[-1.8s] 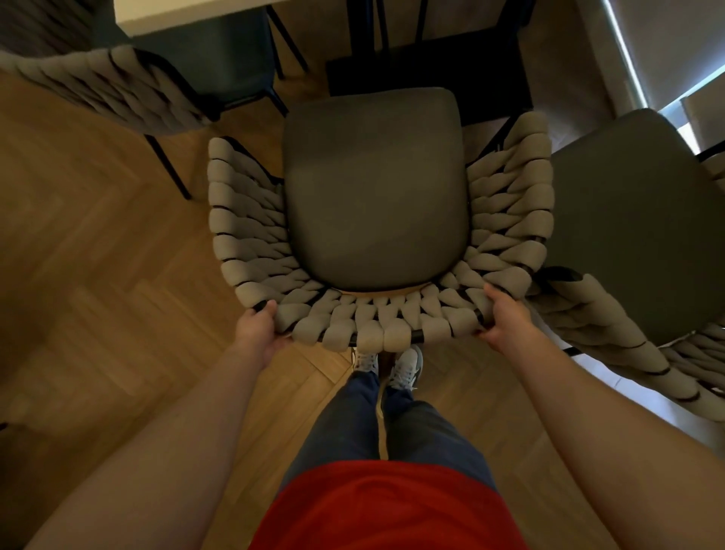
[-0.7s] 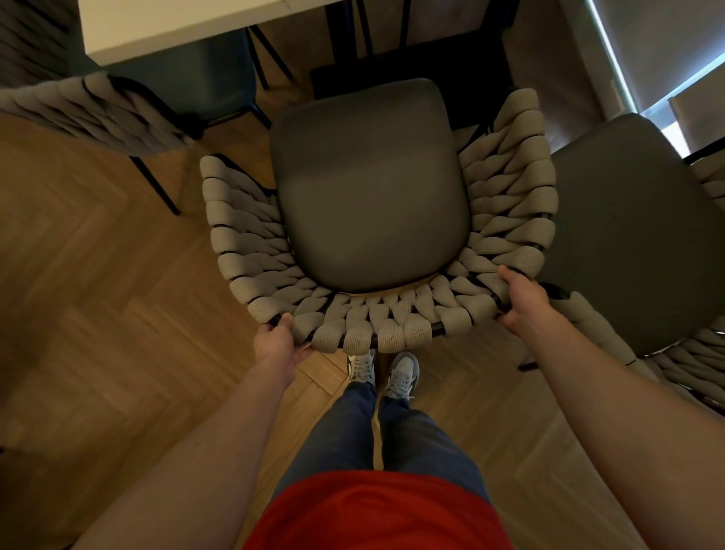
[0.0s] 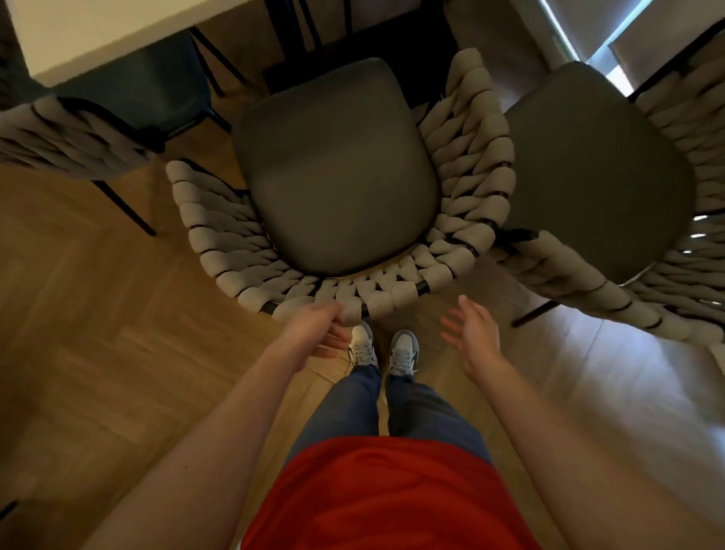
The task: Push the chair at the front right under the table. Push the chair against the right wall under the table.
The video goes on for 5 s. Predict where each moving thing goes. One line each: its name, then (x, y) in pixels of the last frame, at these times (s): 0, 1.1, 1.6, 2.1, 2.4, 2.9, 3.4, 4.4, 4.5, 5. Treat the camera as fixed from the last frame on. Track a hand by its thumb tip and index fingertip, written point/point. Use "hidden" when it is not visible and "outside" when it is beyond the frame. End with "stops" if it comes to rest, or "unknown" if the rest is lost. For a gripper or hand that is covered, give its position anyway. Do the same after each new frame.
woven chair with olive-gray seat: (612, 193) (612, 193) (612, 193) (605, 195) (607, 199) (591, 199) (618, 185) (590, 113) (587, 106) (564, 86)
left hand: (340, 304)/(346, 320) (664, 378)/(654, 396) (715, 331)/(703, 356) (715, 323)/(706, 349) outside outside/(705, 319) outside/(721, 291) (672, 167)/(640, 190) (665, 156)/(631, 183) (638, 127)/(607, 153)
right hand: (460, 300)/(457, 299) (715, 410)/(692, 408) outside outside outside outside outside outside outside outside

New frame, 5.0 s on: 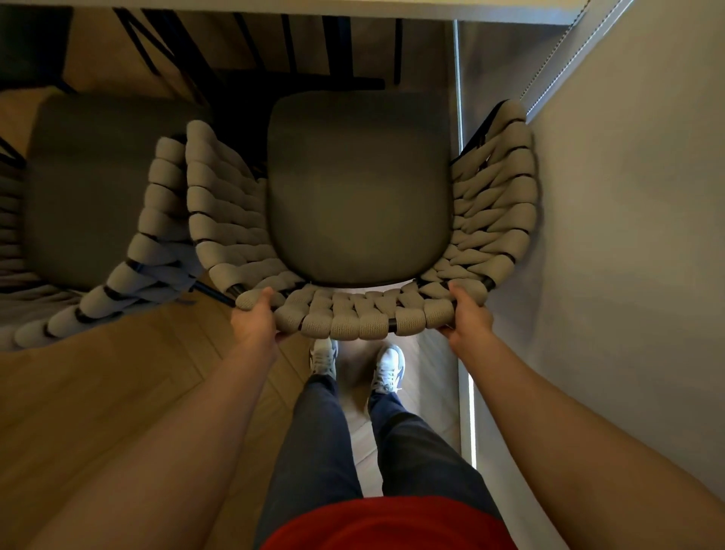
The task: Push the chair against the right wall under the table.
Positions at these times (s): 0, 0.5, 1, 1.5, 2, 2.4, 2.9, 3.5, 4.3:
left hand: (271, 291)/(258, 300) (266, 280)/(263, 290) (237, 260)/(223, 266) (237, 252)/(228, 255) (242, 260)/(234, 261) (245, 258)/(237, 258) stops
right hand: (449, 282)/(461, 293) (452, 267)/(461, 280) (440, 287)/(446, 298) (455, 280)/(463, 286) (461, 298)/(467, 305) (464, 297)/(469, 301) (471, 294)/(474, 297) (470, 298)/(474, 302) (469, 298)/(473, 304)

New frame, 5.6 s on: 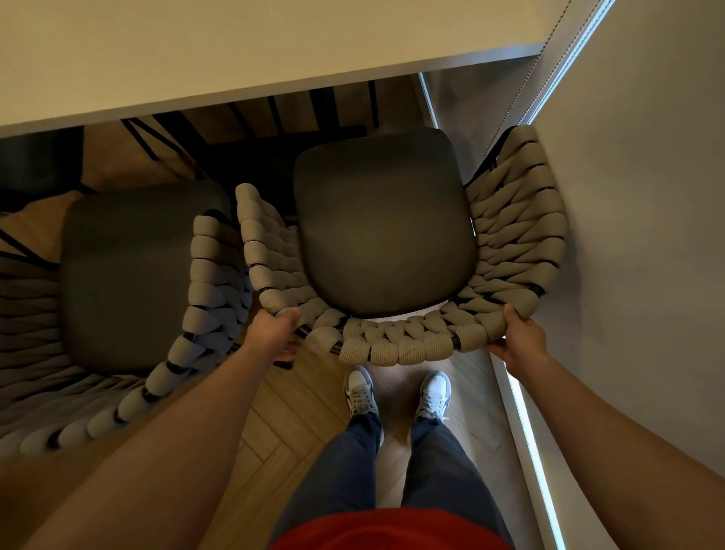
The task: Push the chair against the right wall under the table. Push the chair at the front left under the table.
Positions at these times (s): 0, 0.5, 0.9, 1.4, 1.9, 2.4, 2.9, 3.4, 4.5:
woven chair with olive-gray seat: (127, 301) (127, 301) (127, 301) (127, 301) (127, 301) (127, 301) (128, 307) (138, 304) (147, 296)
left hand: (298, 309)/(285, 318) (299, 307)/(282, 314) (300, 308)/(286, 317) (278, 337)/(279, 346) (216, 430)/(228, 435) (73, 465)/(84, 471) outside outside outside
right hand: (505, 306)/(500, 312) (505, 306)/(501, 312) (507, 304)/(503, 311) (446, 337)/(447, 343) (342, 388)/(347, 389) (204, 418)/(224, 415) (150, 380)/(176, 382) (144, 366)/(178, 373) (171, 359)/(199, 360)

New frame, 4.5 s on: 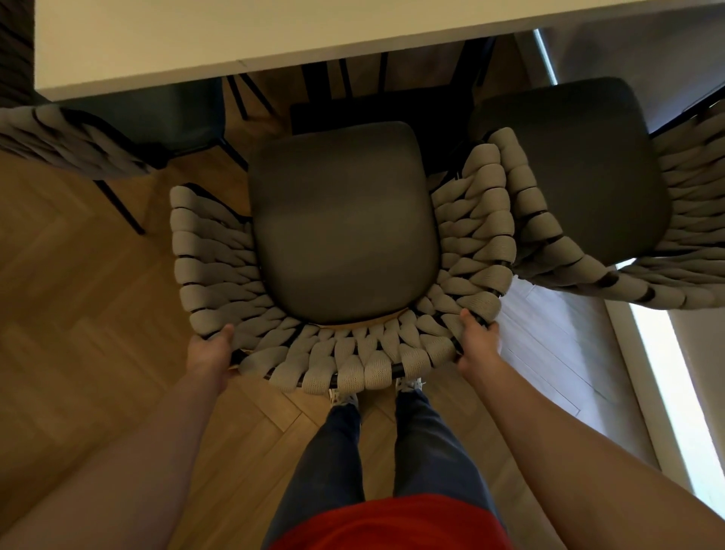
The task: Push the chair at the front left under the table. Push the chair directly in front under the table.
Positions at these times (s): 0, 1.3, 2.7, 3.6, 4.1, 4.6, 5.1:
woven chair with olive-gray seat: (346, 255) (343, 242) outside stops
left hand: (232, 326)/(222, 331) (226, 309)/(215, 314) (201, 335)/(208, 338) (21, 338)/(37, 336) outside outside outside
right hand: (462, 311)/(473, 313) (456, 295)/(465, 295) (437, 296)/(455, 290) (160, 282)/(158, 289) (2, 230)/(9, 237) outside outside

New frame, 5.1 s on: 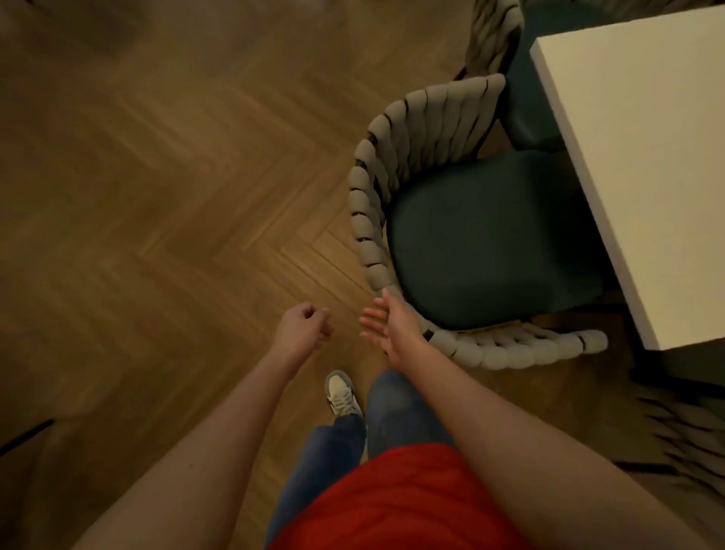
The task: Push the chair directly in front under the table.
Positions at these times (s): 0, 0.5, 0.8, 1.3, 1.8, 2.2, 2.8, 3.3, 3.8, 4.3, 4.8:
woven chair with dark green seat: (476, 236) (476, 236) (476, 236) (476, 236) (461, 238) (458, 241) (450, 245) (450, 248) (449, 252) (451, 243) (435, 254)
left hand: (324, 308)/(330, 319) (313, 203)/(316, 215) (324, 164)/(326, 176) (346, 146)/(341, 152) (379, 138)/(374, 136) (389, 134)/(383, 134) (342, 188)/(357, 177) (335, 211)/(346, 207) (335, 216)/(348, 216) (342, 196)/(360, 194) (323, 199)/(340, 200)
right hand: (382, 291)/(369, 302) (375, 252)/(341, 263) (388, 254)/(355, 256) (390, 272)/(376, 273) (427, 304)/(420, 320) (425, 308)/(418, 321) (356, 260)/(388, 273) (352, 255)/(374, 276) (353, 272)/(367, 287) (354, 248)/(375, 262) (328, 253)/(341, 274)

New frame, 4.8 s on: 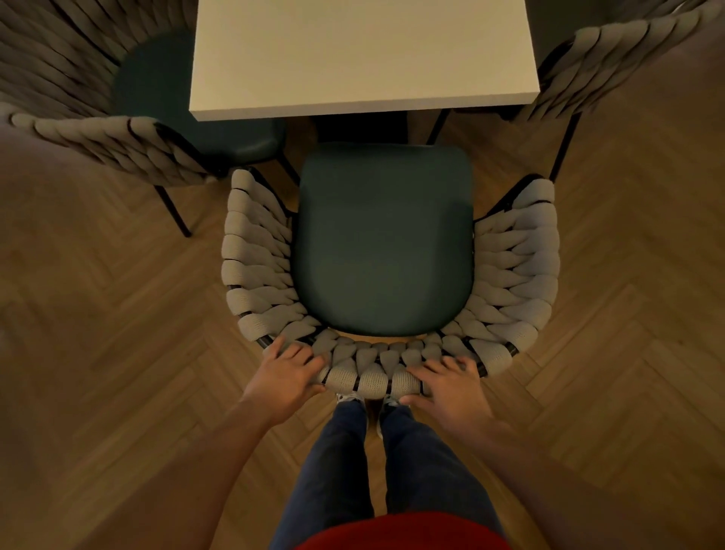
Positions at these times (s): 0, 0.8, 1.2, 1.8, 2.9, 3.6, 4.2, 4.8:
woven chair with dark green seat: (383, 266) (379, 296) (375, 307) (378, 297) (384, 294) (383, 293) (383, 294) (384, 278)
left hand: (324, 386)/(322, 363) (326, 433)/(321, 409) (327, 452)/(323, 427) (332, 438)/(329, 412) (341, 437)/(334, 410) (339, 437)/(333, 410) (341, 435)/(338, 400) (301, 408)/(302, 409)
right hand: (398, 393)/(410, 377) (403, 437)/(411, 412) (407, 454)/(410, 421) (412, 442)/(414, 408) (419, 442)/(423, 402) (421, 444)/(421, 402) (421, 446)/(421, 401) (384, 404)/(384, 388)

